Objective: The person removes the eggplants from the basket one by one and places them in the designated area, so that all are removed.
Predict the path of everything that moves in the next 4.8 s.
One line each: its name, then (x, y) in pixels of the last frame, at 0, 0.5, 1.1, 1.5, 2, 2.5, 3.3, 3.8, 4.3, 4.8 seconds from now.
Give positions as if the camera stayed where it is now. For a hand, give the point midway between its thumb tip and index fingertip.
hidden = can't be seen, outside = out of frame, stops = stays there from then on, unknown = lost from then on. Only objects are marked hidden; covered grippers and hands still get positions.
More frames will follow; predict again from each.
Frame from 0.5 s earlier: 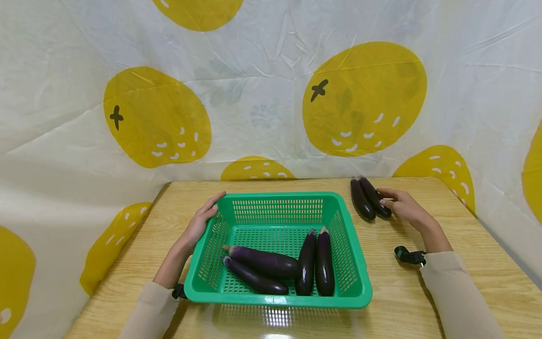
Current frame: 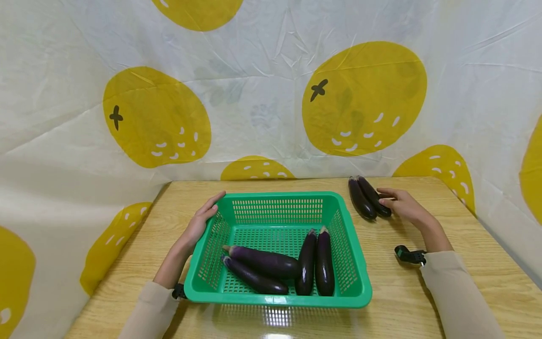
right hand: (385, 195) (389, 190) (378, 176) (359, 174) (317, 174) (276, 186) (256, 229) (259, 247) (260, 257) (260, 259)

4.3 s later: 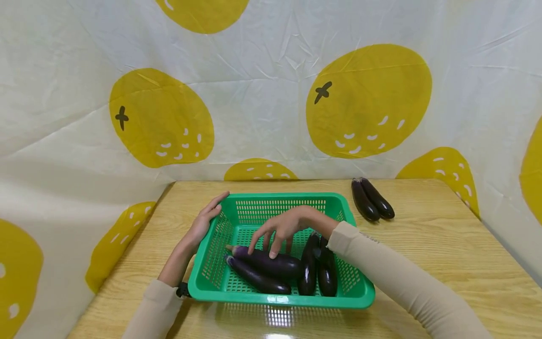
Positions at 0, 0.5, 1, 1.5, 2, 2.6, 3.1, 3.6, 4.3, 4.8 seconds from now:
large purple eggplant: (268, 262) (268, 262) (267, 261) (267, 258) (266, 251) (271, 235) (283, 217) (305, 200) (352, 189) (364, 189)
right hand: (264, 257) (263, 259) (265, 263) (265, 260) (265, 252) (270, 236) (285, 217) (309, 200) (363, 188) (375, 189)

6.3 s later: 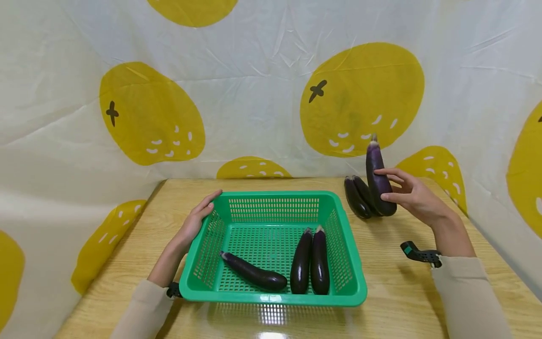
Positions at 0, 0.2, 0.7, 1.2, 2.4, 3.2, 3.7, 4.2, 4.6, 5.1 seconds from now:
large purple eggplant: (378, 180) (379, 180) (382, 181) (387, 181) (393, 181) (395, 190) (392, 197) stops
right hand: (386, 184) (387, 186) (389, 187) (394, 186) (398, 187) (407, 190) (407, 194) (405, 194) (404, 196) (402, 198)

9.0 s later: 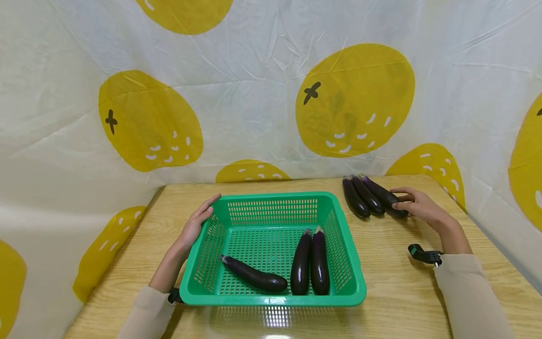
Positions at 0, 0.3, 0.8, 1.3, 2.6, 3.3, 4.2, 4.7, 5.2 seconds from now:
right hand: (399, 197) (398, 199) (399, 198) (400, 198) (399, 198) (401, 183) (362, 176) (300, 186) (262, 212)

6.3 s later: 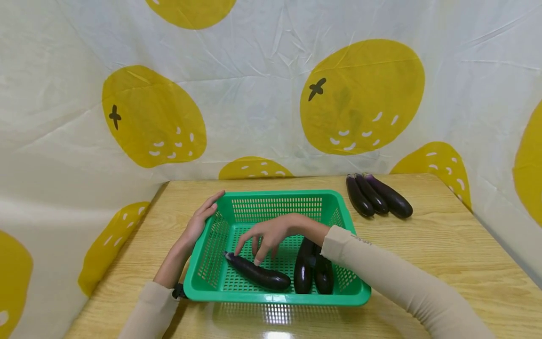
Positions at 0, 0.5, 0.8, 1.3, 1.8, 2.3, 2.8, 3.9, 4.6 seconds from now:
slender curved dark eggplant: (257, 273) (257, 274) (259, 273) (262, 273) (263, 270) (258, 265) (253, 248) (304, 196) (344, 181)
right hand: (249, 263) (251, 271) (254, 271) (254, 267) (255, 269) (253, 265) (252, 249) (310, 197) (354, 185)

